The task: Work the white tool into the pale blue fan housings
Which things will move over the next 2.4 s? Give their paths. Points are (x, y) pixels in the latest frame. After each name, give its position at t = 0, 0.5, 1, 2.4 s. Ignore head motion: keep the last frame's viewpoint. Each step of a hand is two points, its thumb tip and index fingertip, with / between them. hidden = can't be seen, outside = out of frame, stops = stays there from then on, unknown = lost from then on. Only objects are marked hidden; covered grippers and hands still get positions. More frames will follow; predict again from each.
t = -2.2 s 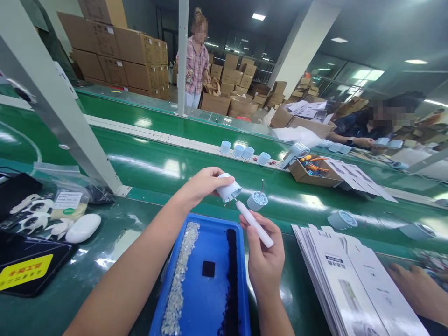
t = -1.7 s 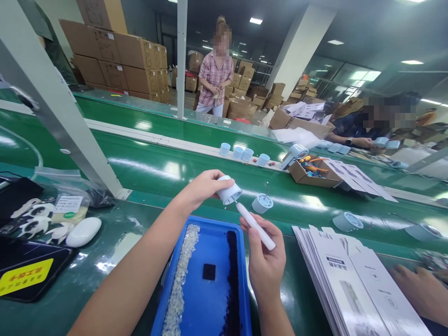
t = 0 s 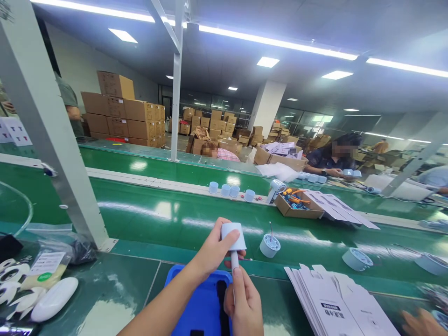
white pen-shaped tool: (235, 262) (220, 265) (209, 277) (216, 281)
pale blue fan housing: (233, 237) (199, 227) (190, 249) (190, 249)
left hand: (240, 232)/(234, 234) (209, 233)/(201, 219) (187, 212)/(189, 217) (171, 211)/(173, 215)
right hand: (235, 268)/(221, 270) (221, 270)/(220, 269) (208, 271)/(207, 275) (214, 278)/(213, 283)

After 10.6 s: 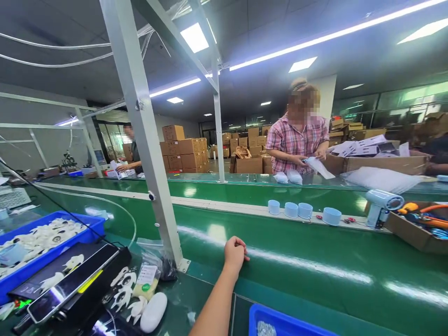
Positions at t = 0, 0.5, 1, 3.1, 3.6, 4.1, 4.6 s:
white pen-shaped tool: hidden hidden (350, 260) hidden hidden (316, 263) (337, 246)
left hand: (245, 237)/(246, 240) (243, 239)/(238, 240) (241, 238)/(237, 236) unknown

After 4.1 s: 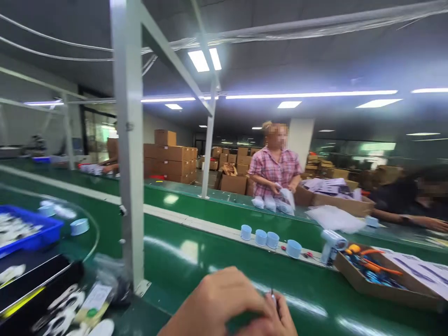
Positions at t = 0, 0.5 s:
white pen-shaped tool: (273, 301) (284, 293)
left hand: (267, 330)/(283, 327) (251, 281)/(253, 280)
right hand: (265, 293)/(264, 298) (280, 296)/(266, 279)

